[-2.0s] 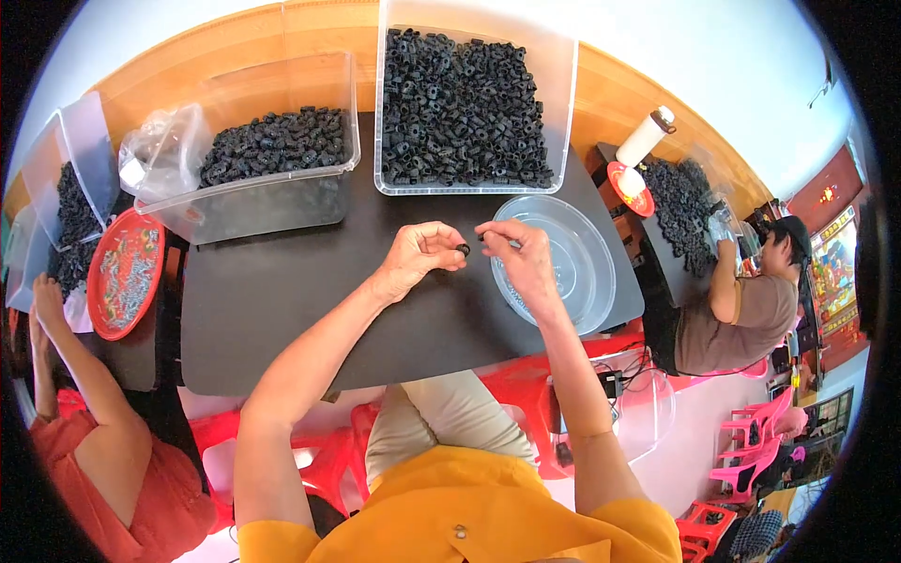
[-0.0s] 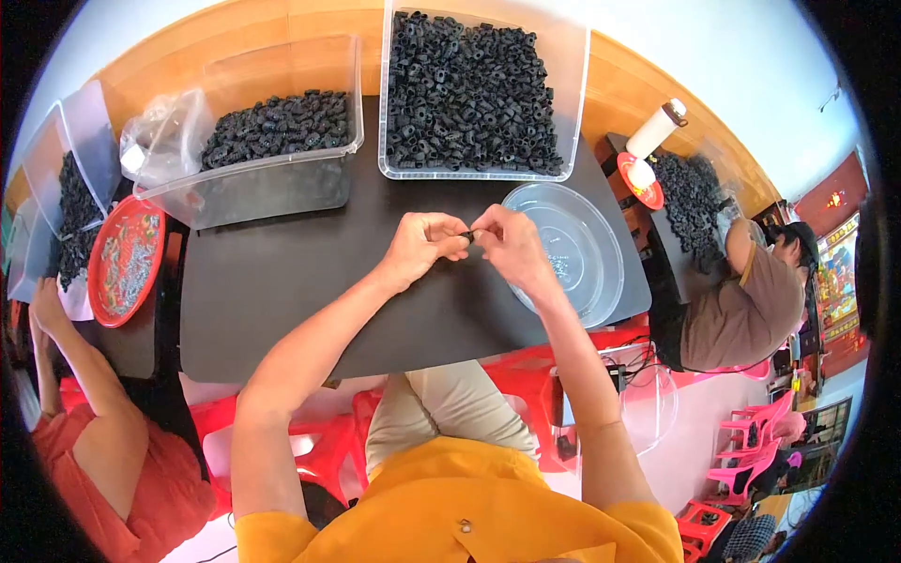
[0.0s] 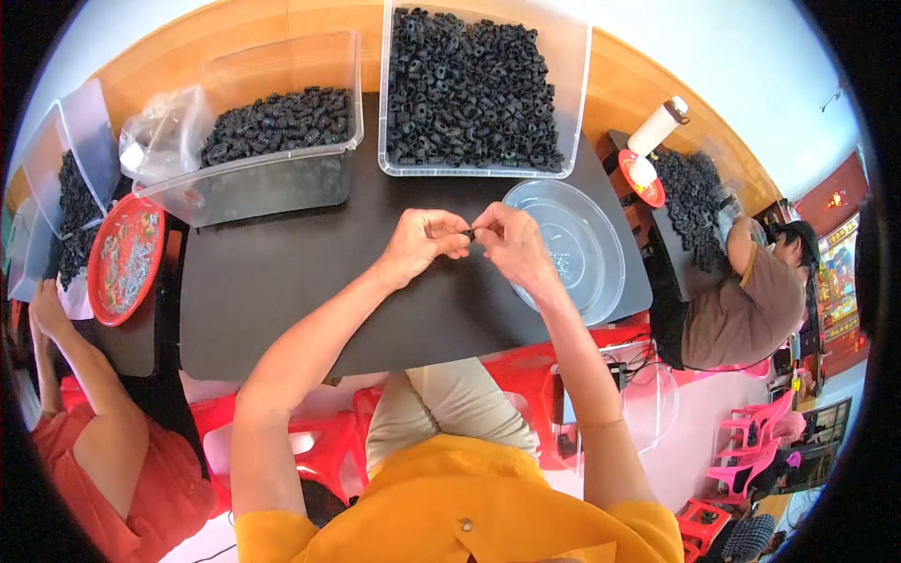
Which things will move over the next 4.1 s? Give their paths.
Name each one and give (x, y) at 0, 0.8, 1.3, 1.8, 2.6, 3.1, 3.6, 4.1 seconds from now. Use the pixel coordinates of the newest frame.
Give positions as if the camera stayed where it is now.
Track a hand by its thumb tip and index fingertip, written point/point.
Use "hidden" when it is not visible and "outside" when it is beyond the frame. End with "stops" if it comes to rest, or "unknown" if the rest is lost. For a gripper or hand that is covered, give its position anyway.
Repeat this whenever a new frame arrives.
small black plastic housing: (467, 235) (459, 230) (458, 229) (453, 218) (454, 212) (454, 208) hidden hidden
small black plastic insert: (473, 234) (464, 229) (462, 230) (458, 218) (458, 211) (457, 207) hidden hidden
left hand: (469, 238)/(469, 233) (461, 236)/(460, 231) (459, 232)/(459, 229) (452, 224)/(450, 222) (450, 219)/(449, 216) (448, 209)/(451, 204) (432, 207)/(437, 203) (450, 206)/(457, 213)
right hand: (482, 231)/(480, 230) (479, 225)/(477, 225) (474, 223)/(473, 224) (461, 230)/(463, 213) (455, 228)/(456, 220) (452, 219)/(457, 192) (364, 147)/(382, 118) (506, 128)/(502, 115)

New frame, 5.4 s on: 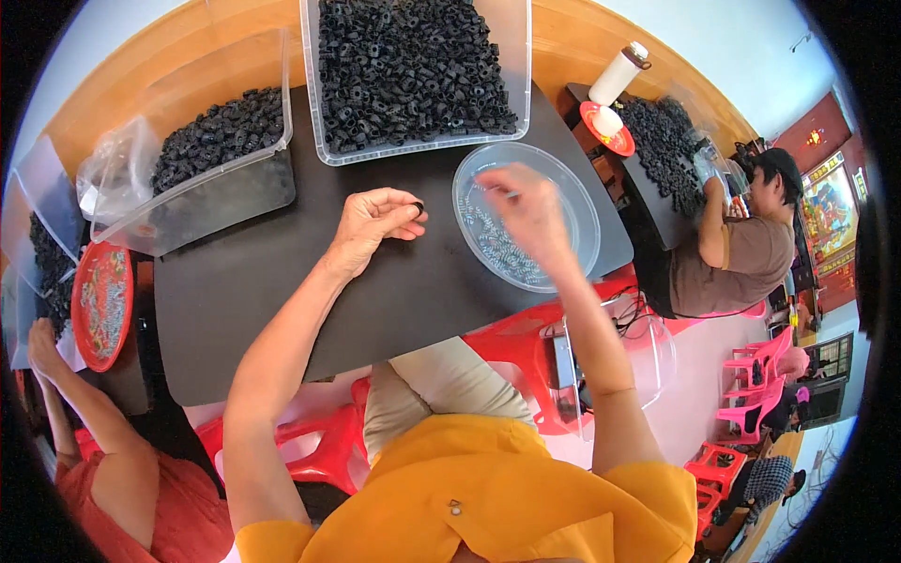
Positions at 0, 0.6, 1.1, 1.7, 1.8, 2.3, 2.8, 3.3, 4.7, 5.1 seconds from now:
small black plastic insert: hidden hidden hidden hidden hidden hidden (403, 68) (441, 193) (420, 205) (418, 208)
right hand: (494, 192)/(486, 179) (531, 192)/(530, 187) (441, 211)/(440, 203) (430, 198)/(430, 195) (432, 158)/(430, 153) (400, 84)/(400, 71) (406, 71)/(402, 64) (448, 187)/(441, 184) (431, 196)/(428, 194) (427, 202)/(426, 202)

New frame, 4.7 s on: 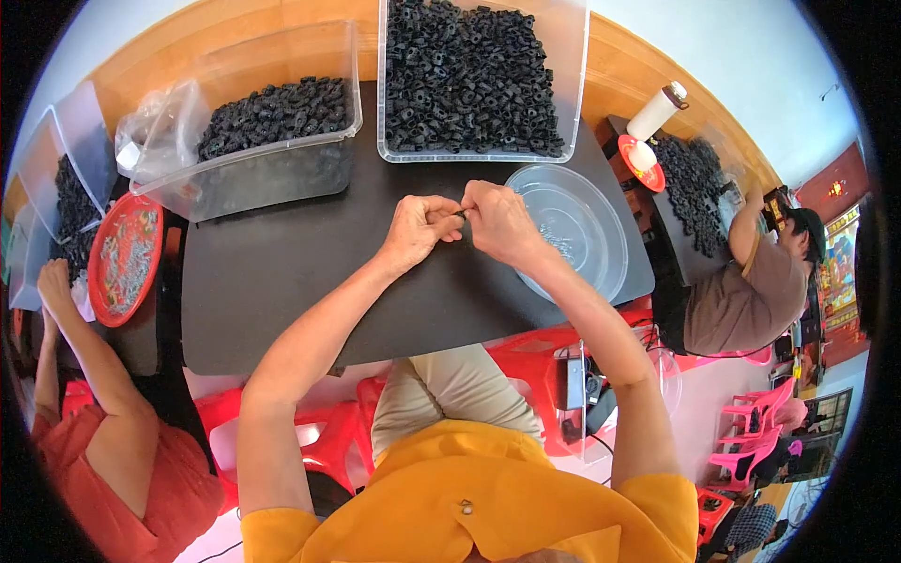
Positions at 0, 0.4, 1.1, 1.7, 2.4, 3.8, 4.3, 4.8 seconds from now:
right hand: (476, 205)/(473, 203) (471, 211)/(470, 210) (460, 219)/(454, 204) (462, 217)/(467, 190) (345, 53)/outside (566, 194)/(563, 185) (479, 98)/(472, 89) (480, 132)/(486, 122)

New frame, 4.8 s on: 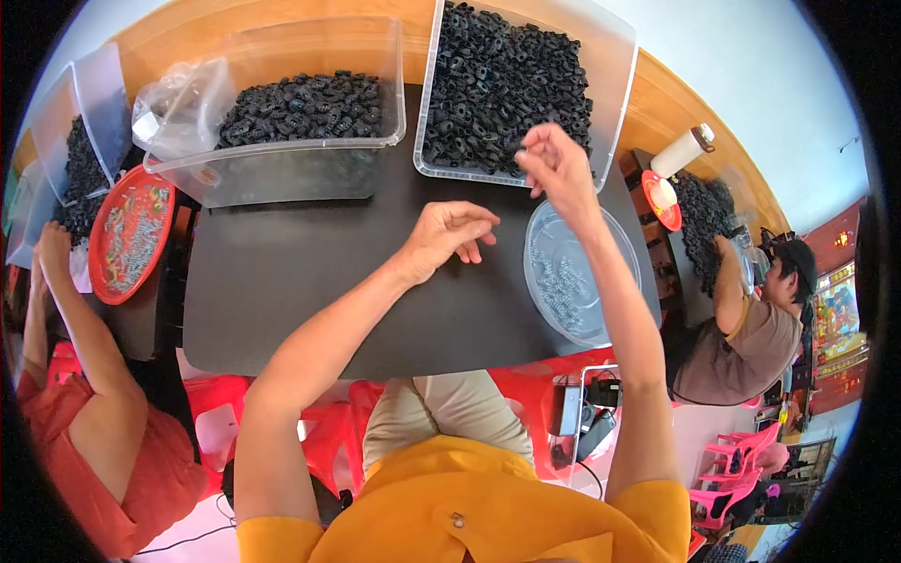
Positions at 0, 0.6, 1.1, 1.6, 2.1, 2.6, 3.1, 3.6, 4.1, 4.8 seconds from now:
small black plastic housing: (522, 148) (493, 216) (492, 217) (492, 223) (491, 218) (495, 231) (495, 234) (494, 232) (501, 240) (494, 236)
small black plastic insert: hidden hidden hidden hidden hidden hidden (503, 100) (510, 223) (508, 237) (501, 235)
left hand: (488, 223)/(495, 222) (484, 216)/(492, 207) (482, 213)/(492, 210) (483, 218)/(491, 214) (483, 219)/(488, 214) (486, 229)/(491, 223) (488, 233)/(493, 227) (487, 233)/(492, 224) (494, 241)/(496, 233) (493, 240)/(492, 236)
right hand: (520, 156)/(527, 146) (493, 223)/(500, 211) (516, 220)/(519, 212) (502, 212)/(507, 211) (502, 225)/(503, 216) (498, 103)/(495, 99) (509, 99)/(509, 96) (516, 225)/(510, 214) (515, 239)/(513, 232) (509, 237)/(510, 234)

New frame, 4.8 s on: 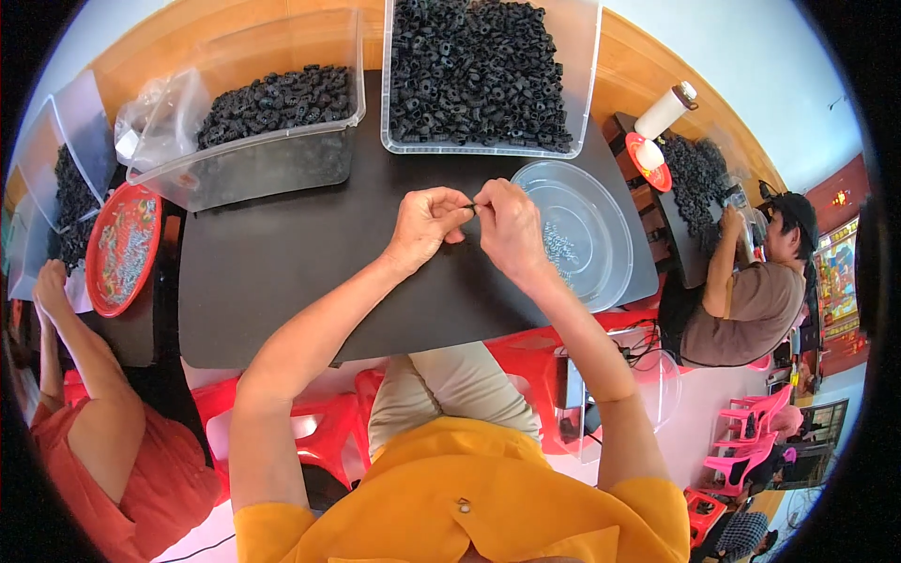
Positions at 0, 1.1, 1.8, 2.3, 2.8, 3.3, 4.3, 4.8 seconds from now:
round clear plastic bowl of springs: (570, 236) (570, 236) (570, 236) (570, 236) (570, 236) (570, 236) (570, 236) (539, 218)
small black plastic housing: (470, 207) (470, 197) (470, 199) (470, 201) (478, 190) hidden hidden hidden
small black plastic insert: (476, 205) (471, 194) (472, 197) (473, 199) (482, 187) hidden hidden hidden
left hand: (470, 211)/(469, 208) (466, 198)/(468, 198) (471, 201)/(473, 204) (467, 202)/(470, 214) (461, 184)/(474, 204) (470, 195)/(480, 210) stops
right hand: (484, 207)/(485, 203) (467, 208)/(470, 181) (464, 217)/(482, 211) (470, 207)/(487, 203) (473, 200)/(501, 191) (487, 60)/(485, 46) (567, 178)/(568, 158) (515, 275)/(508, 248)

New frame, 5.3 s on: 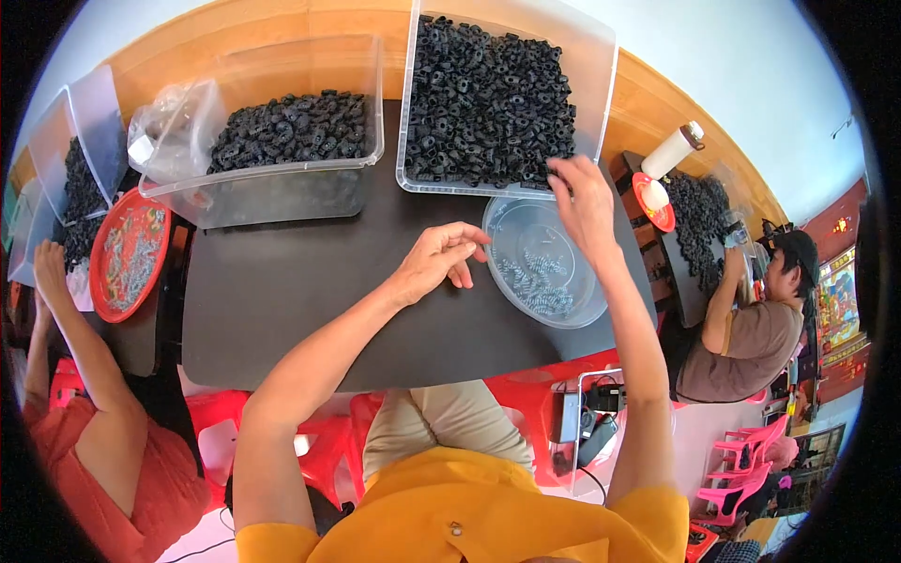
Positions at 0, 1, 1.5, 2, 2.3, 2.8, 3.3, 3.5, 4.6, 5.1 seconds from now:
small black plastic housing: (552, 172) (480, 250) (471, 242) (472, 241) (475, 244) (477, 248) (476, 240) (475, 239) (476, 242) (478, 248)
small black plastic insert: hidden hidden hidden hidden hidden hidden hidden hidden (516, 227) (487, 244)
right hand: (556, 180)/(555, 164) (487, 256)/(486, 245) (525, 235)/(510, 209) (528, 233)/(526, 229) (534, 231)/(530, 227) (493, 247)/(493, 239) (487, 243)/(487, 235) (505, 160)/(503, 156) (520, 228)/(511, 221) (495, 245)/(489, 238)

